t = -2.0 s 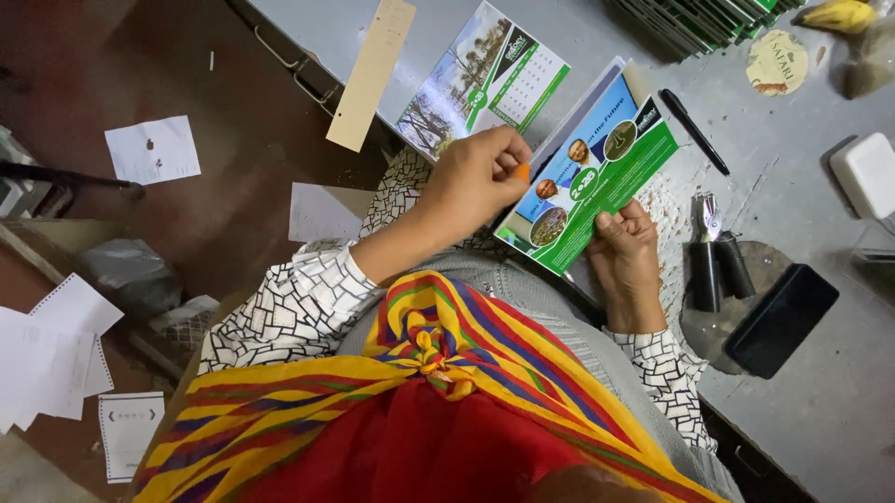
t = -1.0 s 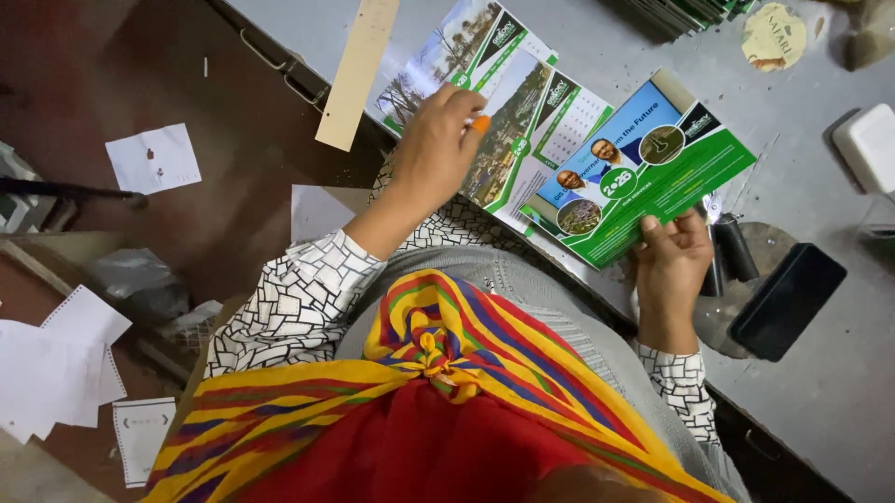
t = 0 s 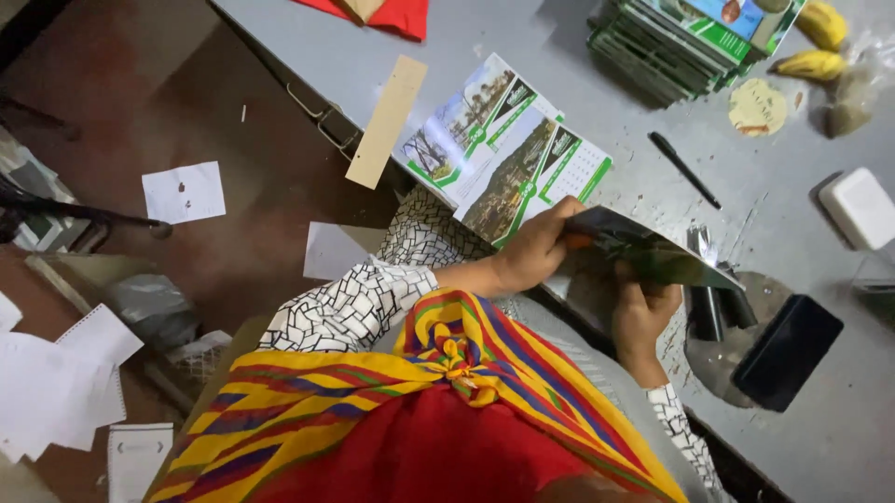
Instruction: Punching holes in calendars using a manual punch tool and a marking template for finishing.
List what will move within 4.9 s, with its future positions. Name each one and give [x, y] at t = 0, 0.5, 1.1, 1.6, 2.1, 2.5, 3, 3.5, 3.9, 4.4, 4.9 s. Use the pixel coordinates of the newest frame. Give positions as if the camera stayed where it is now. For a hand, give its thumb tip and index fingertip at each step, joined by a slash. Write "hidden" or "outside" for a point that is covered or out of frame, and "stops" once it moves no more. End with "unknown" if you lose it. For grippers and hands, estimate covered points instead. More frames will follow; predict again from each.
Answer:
green and blue calendar cover stack: [646, 249] [638, 216] [615, 234] [594, 224] [591, 224] [588, 225] [581, 226] stops
beige cardboard template strip: [386, 122] [386, 122] [386, 122] [386, 122] [386, 122] [386, 122] [386, 122] [386, 122] [386, 122] [383, 118] [517, 168]
black pen: [685, 170] [685, 170] [685, 170] [685, 170] [685, 170] [685, 170] [685, 170] [685, 170] [685, 168] [729, 215] [657, 238]
left hand: [581, 234]/[589, 226] [564, 217]/[565, 166] [481, 220]/[495, 198] [509, 273]/[519, 256] [510, 272]/[519, 254] [509, 273]/[519, 253] [508, 274]/[525, 253] [505, 268]/[524, 254] [511, 270]/[530, 250] [356, 169]/[335, 158] [461, 225]/[452, 204]
right hand: [622, 264]/[635, 258] [636, 272]/[652, 257] [623, 280]/[634, 272] [601, 269]/[615, 264] [599, 266]/[610, 260] [597, 266]/[608, 260] [623, 275]/[628, 268] [729, 249]/[725, 246] [712, 202]/[706, 190] [711, 213]/[724, 212] [600, 209]/[612, 182]

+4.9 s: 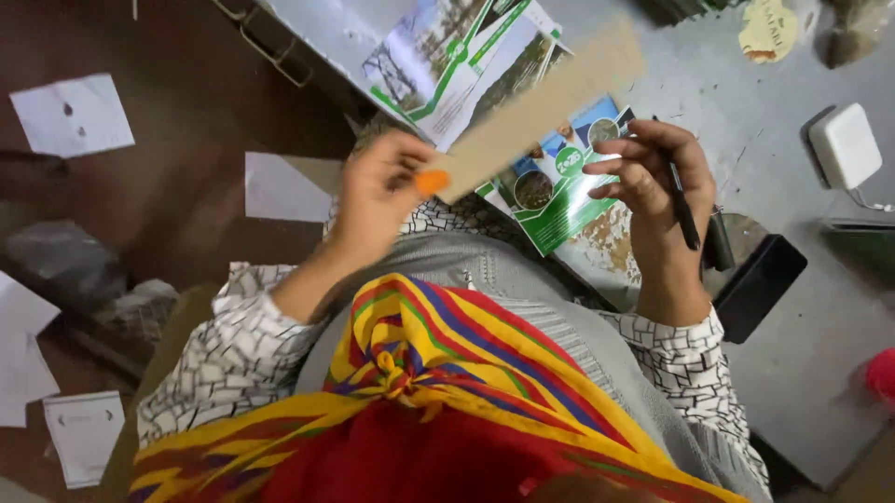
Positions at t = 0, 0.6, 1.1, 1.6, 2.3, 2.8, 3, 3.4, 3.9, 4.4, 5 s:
beige cardboard template strip: [538, 112] [610, 142] [569, 125] [559, 121] [548, 121] stops
black pen: [677, 193] [697, 153] [652, 131] [636, 127] [622, 126] [613, 114] stops
left hand: [451, 177]/[438, 150] [495, 220]/[502, 213] [493, 212]/[500, 205] [493, 203]/[505, 196] [498, 199]/[499, 189] [495, 208]/[503, 193] [494, 214]/[505, 196] [494, 214]/[506, 194] [493, 215]/[507, 200] [487, 200]/[499, 178] [489, 199]/[499, 187]
right hand: [625, 162]/[636, 125] [647, 130]/[681, 107] [602, 108]/[637, 83] [588, 106]/[625, 81] [576, 106]/[609, 81] [569, 115]/[602, 81] [576, 111]/[615, 79] [580, 125]/[617, 84] [581, 125]/[611, 85] [574, 124]/[603, 83] [577, 122]/[603, 83]

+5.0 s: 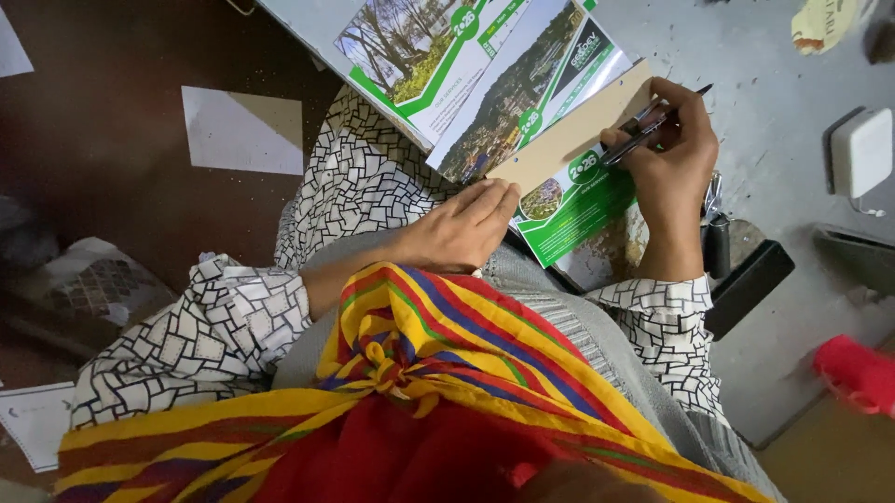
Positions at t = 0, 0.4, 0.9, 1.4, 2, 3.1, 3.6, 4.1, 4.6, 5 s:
beige cardboard template strip: [571, 130] [573, 126] [574, 131] [568, 129] [566, 129] [573, 137] [593, 108] [600, 106] [596, 107] [592, 104]
black pen: [652, 127] [659, 129] [598, 184] [582, 164] [572, 166] [701, 136] [730, 108] [725, 66] [703, 68] [704, 60]
left hand: [498, 221]/[509, 203] [512, 209]/[504, 216] [520, 232]/[520, 211] [517, 236]/[525, 208] [519, 233]/[527, 208] [525, 214]/[524, 204] [586, 163]/[618, 122] [586, 167]/[595, 139] [594, 161]/[595, 143] [581, 167]/[591, 149]
right hand: [608, 130]/[647, 86] [636, 132]/[658, 84] [538, 172]/[540, 157] [524, 165]/[521, 155] [513, 163]/[512, 156] [646, 125]/[640, 121] [662, 112]/[659, 109] [662, 72]/[660, 69] [649, 71]/[646, 69] [645, 66]/[642, 67]

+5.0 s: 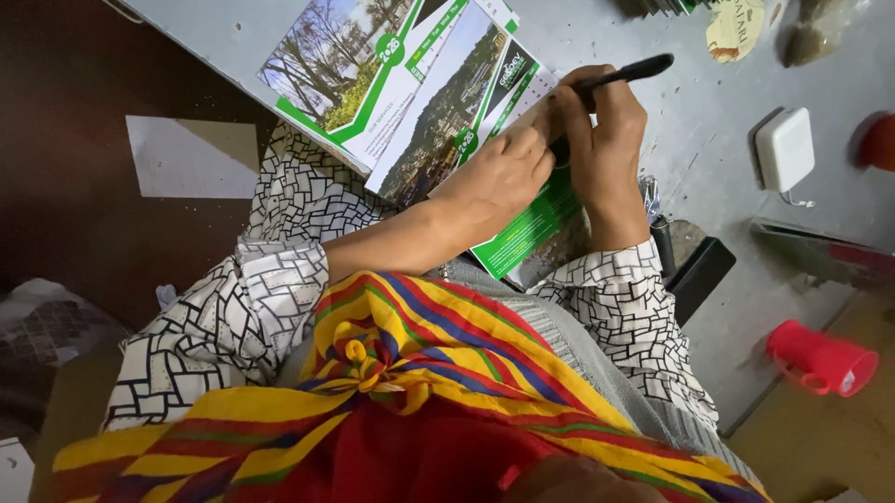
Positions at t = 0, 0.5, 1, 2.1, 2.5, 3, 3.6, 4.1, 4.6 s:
beige cardboard template strip: [526, 120] [526, 121] [545, 116] [446, 119] [422, 109] [427, 105] [428, 104] [430, 103] [410, 116]
black pen: [615, 77] [584, 93] [633, 133] [596, 53] [557, 39] [556, 34] [551, 34] [555, 33] [522, 56]
left hand: [523, 180]/[529, 163] [523, 186]/[535, 155] [524, 171]/[539, 144] [394, 261]/[401, 241] [377, 239]/[381, 214] [382, 236]/[392, 212] [388, 231]/[392, 209] [388, 232]/[390, 208] [384, 233]/[384, 222]
right hand: [564, 85]/[561, 86] [556, 94]/[556, 93] [611, 99]/[604, 91] [522, 39]/[556, 14] [504, 38]/[517, 9] [507, 32]/[516, 3] [503, 36]/[510, 2] [507, 31]/[514, 1] [469, 48]/[486, 18]

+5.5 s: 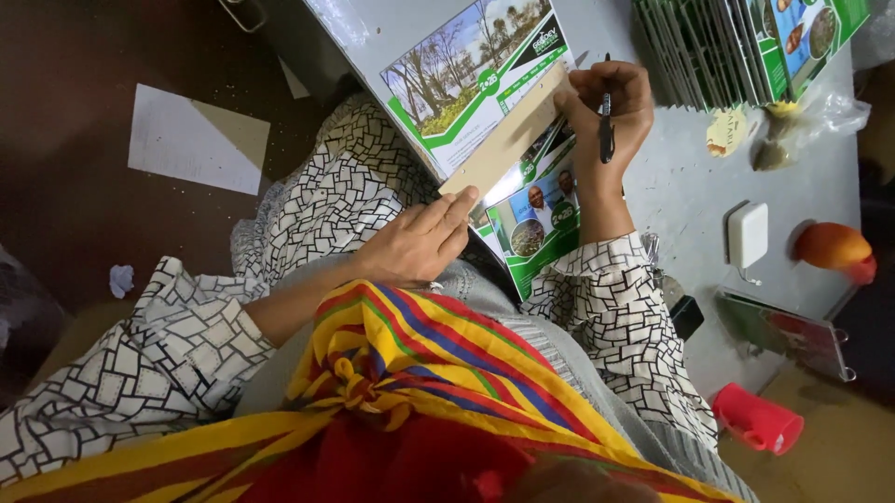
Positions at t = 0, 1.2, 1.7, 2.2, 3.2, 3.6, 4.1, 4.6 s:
beige cardboard template strip: [508, 137] [508, 129] [504, 127] [505, 126] [521, 127] [534, 102] stops
black pen: [606, 112] [530, 164] [514, 170] [512, 164] [617, 116] [633, 89] [617, 58] [600, 58]
left hand: [460, 230]/[462, 220] [467, 233]/[465, 217] [464, 229]/[460, 224] [464, 229]/[461, 225] [486, 200]/[492, 192] [530, 162]/[538, 134] [526, 163]/[541, 130] [536, 158]/[541, 134]
right hand: [559, 93]/[595, 73] [481, 169]/[481, 161] [472, 168]/[470, 161] [467, 167]/[466, 161] [580, 103]/[574, 100] [590, 86]/[583, 86] [572, 62]/[566, 65] [566, 63]/[562, 64]

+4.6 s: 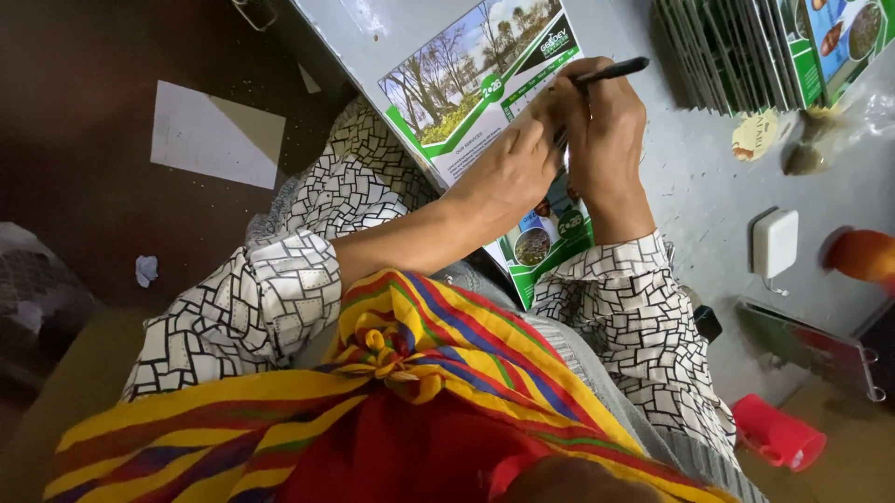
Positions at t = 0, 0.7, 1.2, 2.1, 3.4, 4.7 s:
beige cardboard template strip: [531, 109] [532, 108] [550, 110] [552, 141] [470, 32] [457, 32]
black pen: [601, 74] [601, 78] [615, 101] [633, 130] outside outside
left hand: [538, 170]/[544, 146] [537, 157]/[539, 149] [534, 171]/[546, 146] [545, 207]/[561, 218] [403, 170]/[420, 147] [411, 167]/[419, 152]
right hand: [565, 79]/[561, 79] [559, 83]/[558, 85] [604, 92]/[599, 84] [612, 103]/[644, 80] outside outside

